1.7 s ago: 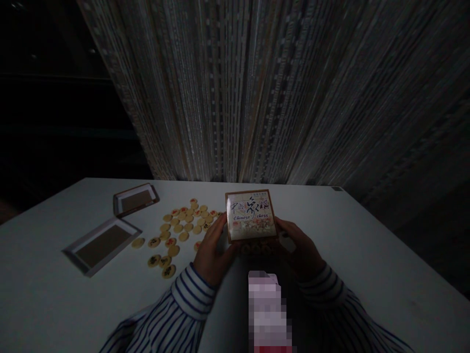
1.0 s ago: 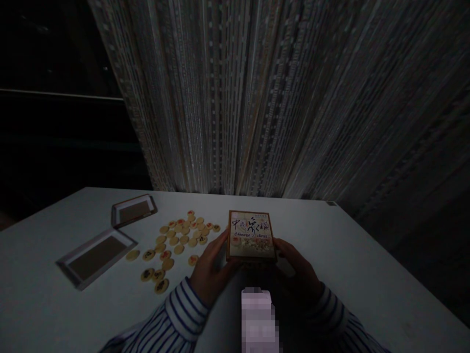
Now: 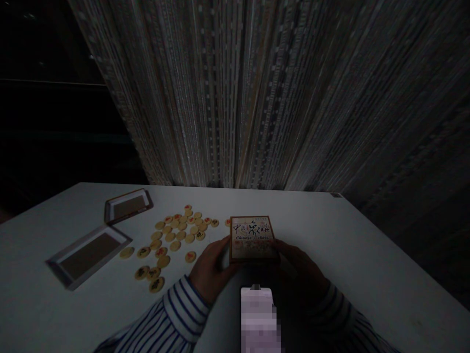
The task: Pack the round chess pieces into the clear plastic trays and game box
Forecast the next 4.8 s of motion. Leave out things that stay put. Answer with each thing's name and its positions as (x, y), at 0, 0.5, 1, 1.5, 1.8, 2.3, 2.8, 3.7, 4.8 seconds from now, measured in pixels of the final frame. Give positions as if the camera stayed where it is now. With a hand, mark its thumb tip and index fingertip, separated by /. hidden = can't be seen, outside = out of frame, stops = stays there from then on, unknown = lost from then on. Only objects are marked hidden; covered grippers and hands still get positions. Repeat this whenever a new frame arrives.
left hand: (234, 264)/(233, 236) (235, 266)/(233, 237) (236, 266)/(235, 238) (236, 267)/(237, 238) (236, 268)/(235, 239) (235, 268)/(234, 240) (237, 266)/(237, 239) (237, 268)/(238, 243) (237, 264)/(239, 244)
right hand: (277, 263)/(272, 242) (275, 264)/(268, 242) (273, 265)/(266, 242) (274, 263)/(265, 242) (275, 265)/(267, 244) (276, 265)/(267, 244) (278, 265)/(270, 245) (277, 270)/(268, 250) (276, 267)/(269, 253)

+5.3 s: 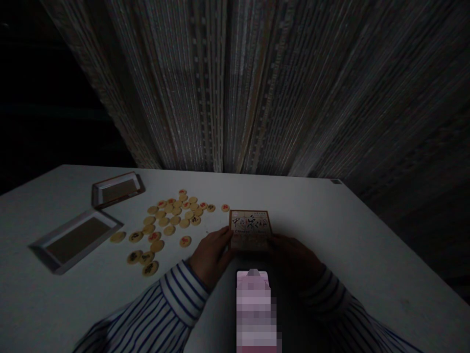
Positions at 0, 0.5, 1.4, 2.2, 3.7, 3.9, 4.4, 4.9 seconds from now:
left hand: (233, 249)/(235, 231) (232, 250)/(234, 231) (246, 239)/(244, 220) (248, 236)/(245, 217) (243, 230)/(248, 217) (243, 230)/(248, 217) (231, 226)/(233, 218) (229, 226)/(230, 231)
right hand: (273, 251)/(265, 238) (271, 249)/(264, 239) (271, 247)/(264, 236) (257, 231)/(250, 218) (258, 232)/(253, 216) (257, 236)/(254, 219) (262, 232)/(258, 222) (267, 230)/(263, 230)

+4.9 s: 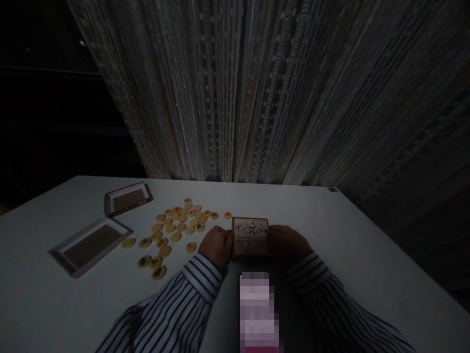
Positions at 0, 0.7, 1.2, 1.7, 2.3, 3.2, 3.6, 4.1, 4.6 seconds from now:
Chinese chess box with printed lid: (251, 237) (252, 236) (252, 235) (252, 236) (251, 234) (254, 233) (254, 232) (253, 231) (254, 228)
left hand: (232, 232)/(233, 238) (234, 232)/(236, 229) (236, 232)/(234, 226) (237, 233)/(233, 225) (234, 230)/(230, 222) (237, 229)/(237, 225) (240, 233)/(234, 225) (241, 232)/(234, 224) (242, 230)/(238, 224)
right hand: (268, 237)/(264, 237) (269, 237)/(265, 235) (269, 237)/(266, 236) (270, 237)/(266, 237) (271, 231)/(269, 225) (271, 227)/(269, 225) stops

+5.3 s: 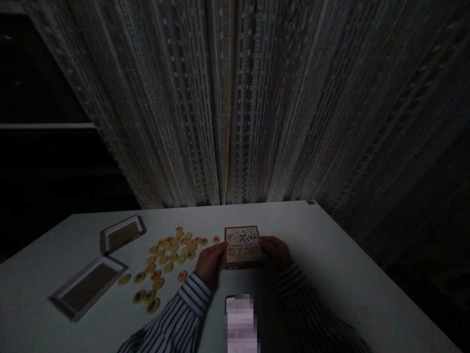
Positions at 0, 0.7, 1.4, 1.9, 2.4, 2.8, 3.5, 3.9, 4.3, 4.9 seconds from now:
Chinese chess box with printed lid: (243, 246) (260, 243) (288, 240) (295, 234) (300, 229) stops
left hand: (228, 244)/(232, 244) (247, 239)/(246, 243) (275, 236)/(272, 243) unknown
right hand: (259, 241)/(258, 241) (276, 237)/(274, 238) (302, 234)/(301, 236) (308, 225)/(305, 225) (312, 221)/(310, 220) (311, 221)/(311, 220) unknown

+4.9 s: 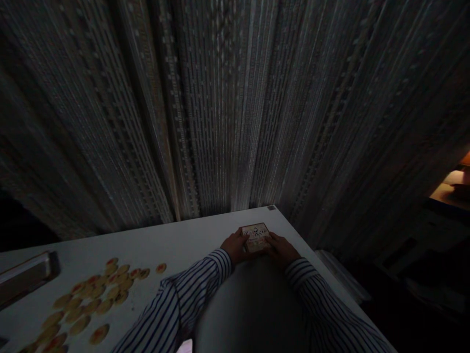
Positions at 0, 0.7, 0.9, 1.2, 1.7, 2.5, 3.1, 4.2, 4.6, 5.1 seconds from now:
left hand: (258, 257)/(250, 236) (256, 256)/(250, 236) (256, 256)/(249, 236) (256, 255)/(250, 234) (254, 258)/(247, 234) (252, 259)/(248, 237) (248, 263)/(247, 243) (198, 269)/(199, 271) (177, 296)/(182, 292) outside/(158, 341)
right hand: (265, 250)/(263, 238) (264, 238)/(260, 226) (260, 234)/(257, 224) (260, 236)/(257, 224) (266, 244)/(265, 229) (269, 251)/(266, 236) (269, 253)/(266, 236) (236, 281)/(231, 270) (208, 319)/(201, 303) outside/(174, 341)

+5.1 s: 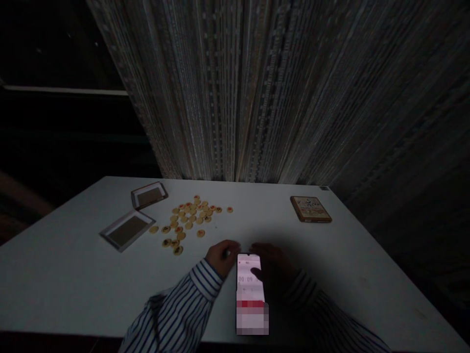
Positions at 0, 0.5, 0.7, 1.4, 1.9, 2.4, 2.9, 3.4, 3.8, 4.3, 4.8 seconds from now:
left hand: (237, 250)/(240, 247) (234, 253)/(238, 251) (234, 252)/(237, 251) (229, 250)/(230, 250) (199, 260)/(202, 252) (166, 264)/(168, 264) (134, 266)/(137, 259) (111, 267)/(113, 259) (105, 259)/(104, 253) (106, 250)/(107, 244) (103, 249)/(106, 243)
right hand: (254, 268)/(249, 252) (257, 260)/(250, 254) (255, 271)/(249, 255) (260, 253)/(254, 251) (257, 241)/(255, 244) (231, 235)/(231, 237) (200, 234)/(201, 239) (177, 233)/(178, 238) (163, 227)/(163, 231) (151, 218)/(150, 221) (143, 221)/(148, 220)

